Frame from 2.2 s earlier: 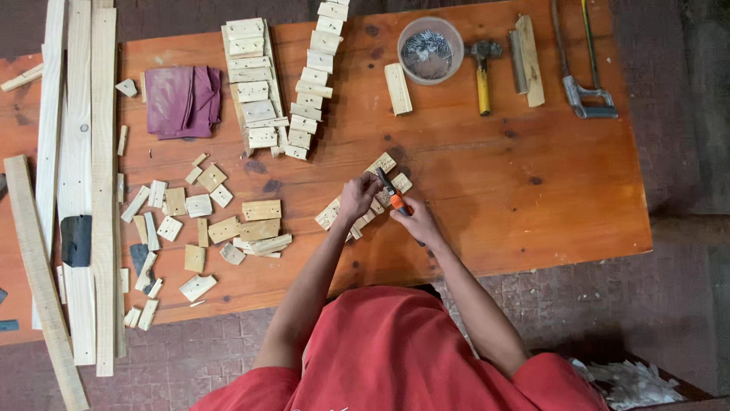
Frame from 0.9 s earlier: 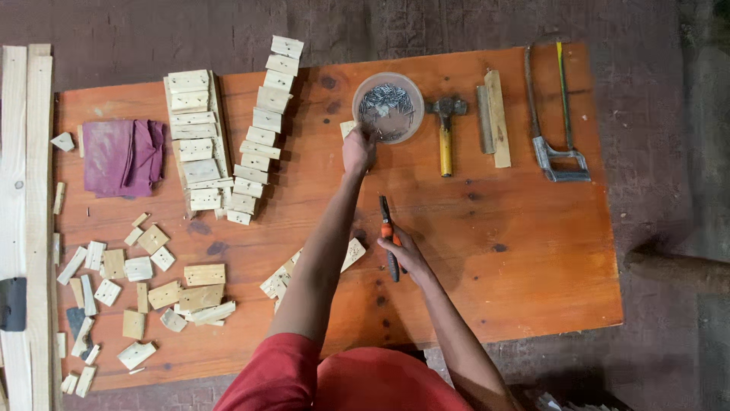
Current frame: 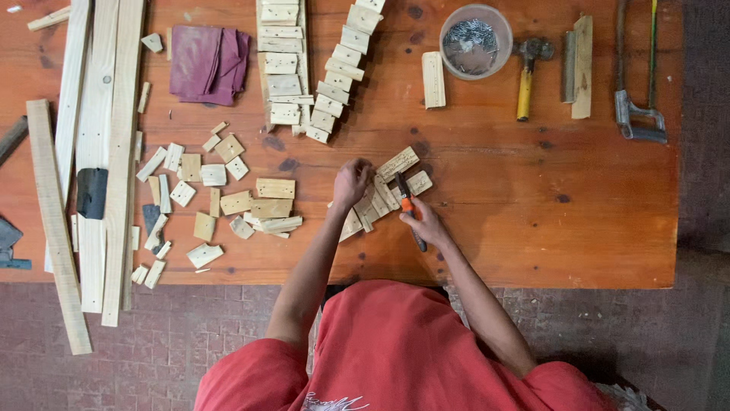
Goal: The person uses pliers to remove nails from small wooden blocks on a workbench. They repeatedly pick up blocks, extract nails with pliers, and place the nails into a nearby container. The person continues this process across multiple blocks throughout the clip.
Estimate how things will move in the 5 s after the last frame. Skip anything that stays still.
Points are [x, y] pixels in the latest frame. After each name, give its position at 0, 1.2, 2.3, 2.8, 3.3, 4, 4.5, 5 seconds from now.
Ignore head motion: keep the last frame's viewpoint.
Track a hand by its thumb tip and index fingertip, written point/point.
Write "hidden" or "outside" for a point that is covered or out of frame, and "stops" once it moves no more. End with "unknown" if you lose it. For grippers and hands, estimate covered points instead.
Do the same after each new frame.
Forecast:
orange-handled pliers: [407, 204] [403, 209] [360, 221] [375, 220] [378, 209] [376, 200] stops
small wooden strip: [382, 187] [374, 190] [269, 192] stops
left hand: [368, 167]/[370, 165] [368, 178]/[366, 170] [254, 193]/[248, 186] [319, 207]/[322, 203] [363, 231]/[359, 206] [370, 231]/[369, 203] stops
right hand: [396, 216]/[404, 204] [394, 217]/[397, 207] [351, 230]/[353, 224] [360, 232]/[372, 218] [370, 229]/[380, 211] [378, 218]/[381, 205] [373, 217]/[378, 205] [373, 215]/[378, 203]

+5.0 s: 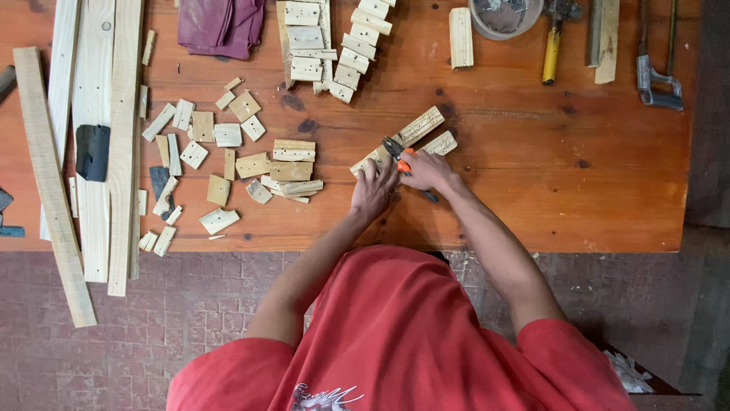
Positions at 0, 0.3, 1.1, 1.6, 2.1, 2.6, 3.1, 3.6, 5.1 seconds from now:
orange-handled pliers: [403, 159] [402, 157] [403, 135] [421, 159] [421, 162] [451, 155] [483, 130] [500, 135] [418, 187]
left hand: [395, 196]/[397, 169] [394, 195]/[396, 168] [396, 196]/[396, 173] [400, 141]/[398, 131] [386, 137]/[390, 137] [409, 120]/[412, 123] [451, 63]/[451, 71] [469, 25]/[469, 30] [393, 156]/[381, 145]
right hand: [402, 178]/[406, 167] [402, 178]/[405, 167] [400, 159]/[409, 144] [418, 177]/[416, 164] [416, 178]/[409, 162] [445, 164]/[444, 152] [478, 139]/[473, 129] [494, 145]/[492, 138] [412, 210]/[418, 196]

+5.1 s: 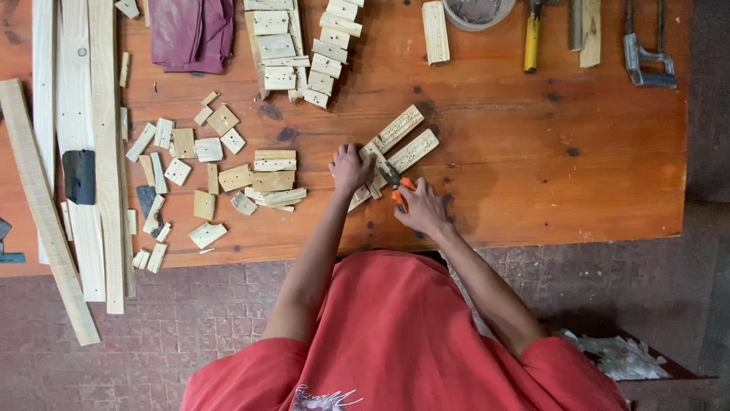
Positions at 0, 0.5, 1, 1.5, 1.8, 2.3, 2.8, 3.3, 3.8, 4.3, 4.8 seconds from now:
left hand: [374, 158]/[361, 148] [376, 154]/[358, 149] [376, 154]/[360, 149] [375, 154]/[360, 148] [382, 161]/[361, 147] [382, 162]/[360, 147] [382, 162]/[360, 144] [382, 175]/[363, 142] [380, 177]/[377, 143] [378, 179]/[375, 143] [392, 163]/[387, 148]
right hand: [395, 211]/[401, 197] [396, 207]/[398, 191] [402, 206]/[405, 192] [386, 210]/[396, 195] [388, 209]/[397, 195] [391, 214]/[406, 188] [394, 211]/[416, 184] [398, 207]/[415, 186] [396, 209]/[415, 182] [395, 208]/[414, 184] [402, 202]/[414, 188]

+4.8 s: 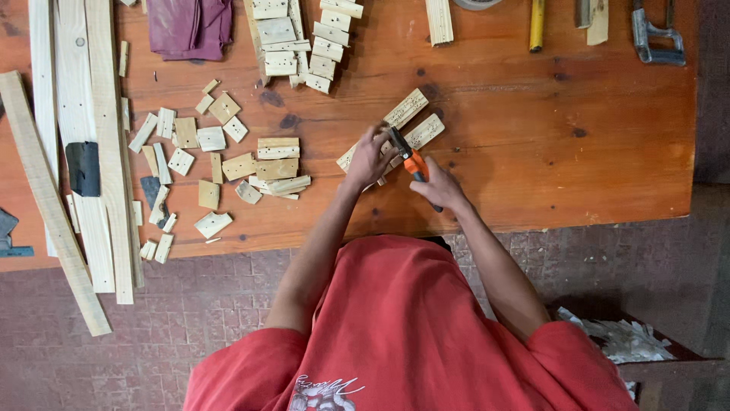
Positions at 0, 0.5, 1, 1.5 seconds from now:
orange-handled pliers: [413, 164] [418, 151] [428, 139] [453, 119]
left hand: [400, 151]/[395, 135] [402, 133]/[404, 138] [412, 120]/[412, 120] [416, 91]/[413, 93]
right hand: [410, 189]/[423, 175] [418, 171]/[427, 142] [424, 158]/[422, 142] [457, 135]/[447, 126]

